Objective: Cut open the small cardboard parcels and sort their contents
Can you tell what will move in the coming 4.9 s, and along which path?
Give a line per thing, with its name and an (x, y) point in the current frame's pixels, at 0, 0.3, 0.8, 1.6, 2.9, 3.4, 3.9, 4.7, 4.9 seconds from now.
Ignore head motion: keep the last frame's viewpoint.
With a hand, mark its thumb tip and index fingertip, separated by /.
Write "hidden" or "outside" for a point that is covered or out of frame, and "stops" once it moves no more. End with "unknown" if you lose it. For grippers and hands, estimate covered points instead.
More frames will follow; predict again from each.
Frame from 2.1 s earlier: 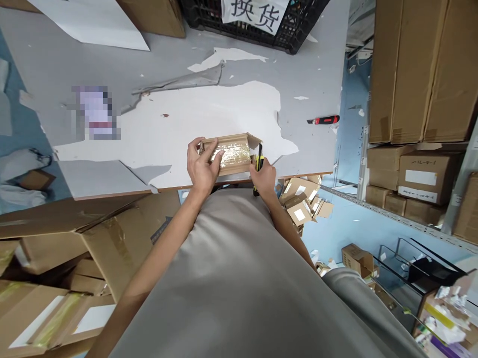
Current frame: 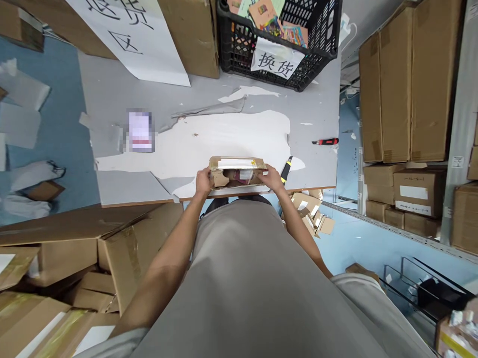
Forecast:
small cardboard parcel with torn flaps: (238, 174) (235, 172) (238, 163) (237, 171) (232, 170) stops
pink illustrated booklet: (235, 176) (235, 176) (235, 176) (242, 166) (228, 155) (226, 147) (221, 161) (272, 164) (290, 164)
right hand: (256, 173)/(257, 166) (251, 173)/(262, 158) (251, 168)/(259, 162) (264, 167)/(262, 171) (263, 163)/(255, 159) (266, 160)/(249, 161) (245, 173)/(245, 162) (276, 165)/(267, 153) (292, 165)/(282, 152)

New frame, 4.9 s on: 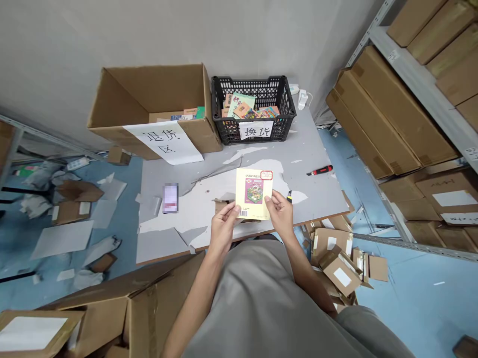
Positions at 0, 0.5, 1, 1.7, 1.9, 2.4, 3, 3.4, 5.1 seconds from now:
small cardboard parcel with torn flaps: (226, 208) (226, 208) (226, 208) (226, 208) (226, 208) (226, 208) (226, 208) (226, 208) (239, 213)
pink illustrated booklet: (254, 194) (267, 185) (266, 196) (267, 198) (267, 198) (266, 195) (271, 194) (248, 198) (273, 111)
left hand: (240, 205)/(241, 201) (285, 210)/(283, 202) (272, 199)/(266, 194) (265, 202)/(263, 205) (266, 200)/(262, 194) (256, 189)/(257, 191) (276, 203)/(277, 193) (253, 191)/(246, 189) (227, 217)/(220, 216)
right hand: (266, 195)/(262, 187) (278, 199)/(275, 194) (297, 197)/(285, 192) (293, 198)/(289, 189) (297, 195)/(290, 193) (294, 187)/(283, 196) (275, 190)/(273, 187) (271, 195)/(265, 196) (264, 219)/(261, 208)

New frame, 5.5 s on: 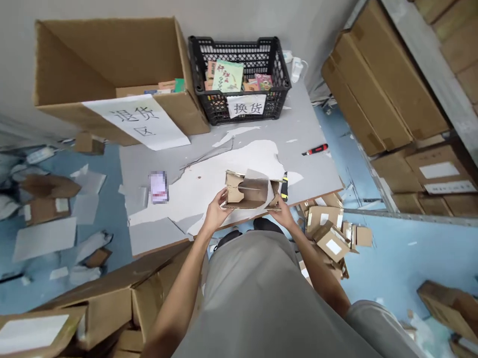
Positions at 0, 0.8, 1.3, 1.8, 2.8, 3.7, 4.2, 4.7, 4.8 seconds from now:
small cardboard parcel with torn flaps: (251, 191) (297, 265) (363, 287) (391, 280) (387, 280) (371, 290) (336, 271) hidden hidden
white foam wrapping sheet: (258, 187) (289, 253) (365, 257) (404, 237) (408, 238) hidden hidden hidden hidden
right hand: (268, 210)/(267, 194) (299, 287)/(298, 273) (354, 305)/(353, 289) (381, 304)/(370, 285) (375, 301)/(367, 284) (339, 280)/(333, 275) (283, 268)/(280, 256) (160, 340)/(170, 318) (144, 353)/(155, 333)

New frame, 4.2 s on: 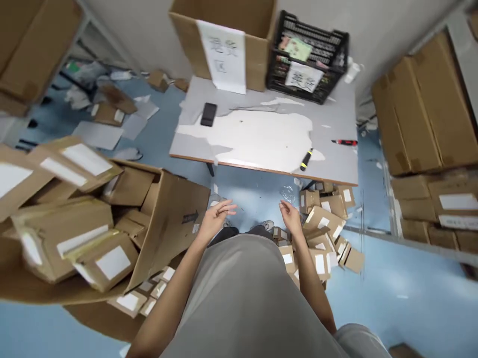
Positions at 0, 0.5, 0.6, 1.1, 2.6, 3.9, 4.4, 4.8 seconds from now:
small flat yellow-taped parcel: (105, 262) (105, 262) (105, 262) (105, 262) (212, 141) (237, 129) stops
larger yellow-taped parcel: (63, 237) (63, 237) (63, 237) (63, 237) (63, 237) (63, 237) (43, 248) (41, 216)
left hand: (232, 210)/(234, 202) (128, 229)/(134, 223) (119, 236)/(124, 232) (102, 270)/(97, 276) (206, 165)/(215, 149) (94, 261)/(101, 265) (23, 280)/(42, 279) (6, 260)/(15, 264)
right hand: (280, 204)/(278, 202) (169, 197)/(178, 195) (154, 202)/(162, 200) (114, 236)/(120, 232) (227, 151)/(225, 165) (101, 212)/(115, 208) (4, 251)/(35, 225) (25, 208)/(54, 190)

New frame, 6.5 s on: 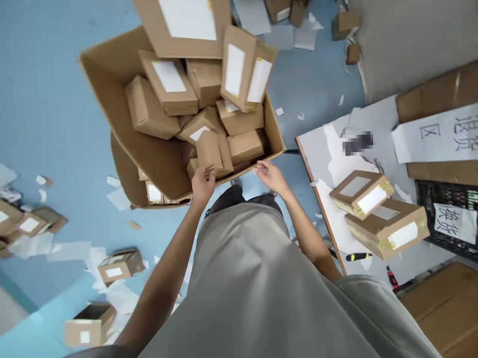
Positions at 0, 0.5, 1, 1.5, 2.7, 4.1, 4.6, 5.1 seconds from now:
small flat yellow-taped parcel: (361, 193) (361, 193) (361, 193) (361, 193) hidden (397, 203) (356, 213) (351, 212)
small plain brown parcel: (214, 153) (206, 150) (231, 143) (436, 259) (398, 249) (433, 257) stops
left hand: (215, 171)/(215, 165) (205, 169)/(197, 160) (227, 167)/(220, 146) (412, 277)/(440, 261) unknown
right hand: (252, 168)/(255, 164) (206, 159)/(210, 163) (247, 161)/(255, 151) (413, 286)/(419, 276) (380, 252)/(372, 253) (403, 259)/(394, 256) (355, 237)/(360, 229) (351, 232)/(351, 226)

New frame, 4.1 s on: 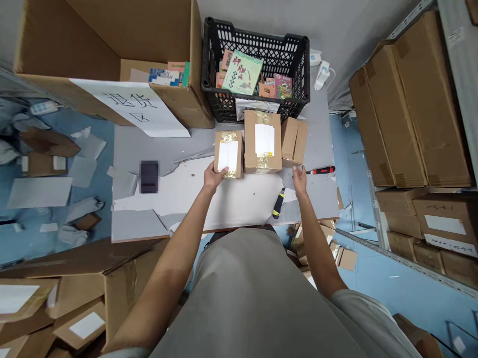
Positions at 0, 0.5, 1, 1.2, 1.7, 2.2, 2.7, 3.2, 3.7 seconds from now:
small flat yellow-taped parcel: (228, 154) (218, 206) (221, 205) (219, 206) (217, 205) (215, 215) (211, 217) (205, 217) (220, 216)
left hand: (229, 167)/(221, 161) (198, 202)/(195, 193) (203, 221)/(204, 209) (196, 212)/(200, 207) (194, 220)/(198, 215) (189, 214)/(193, 214) (159, 186)/(155, 174) (164, 181)/(159, 171) (194, 230)/(200, 216)
right hand: (294, 166)/(298, 163) (250, 210)/(253, 194) (239, 217)/(239, 209) (235, 211)/(239, 206) (236, 219)/(237, 213) (236, 212)/(240, 211) (229, 209)/(235, 201) (221, 212)/(226, 203) (238, 228)/(236, 219)

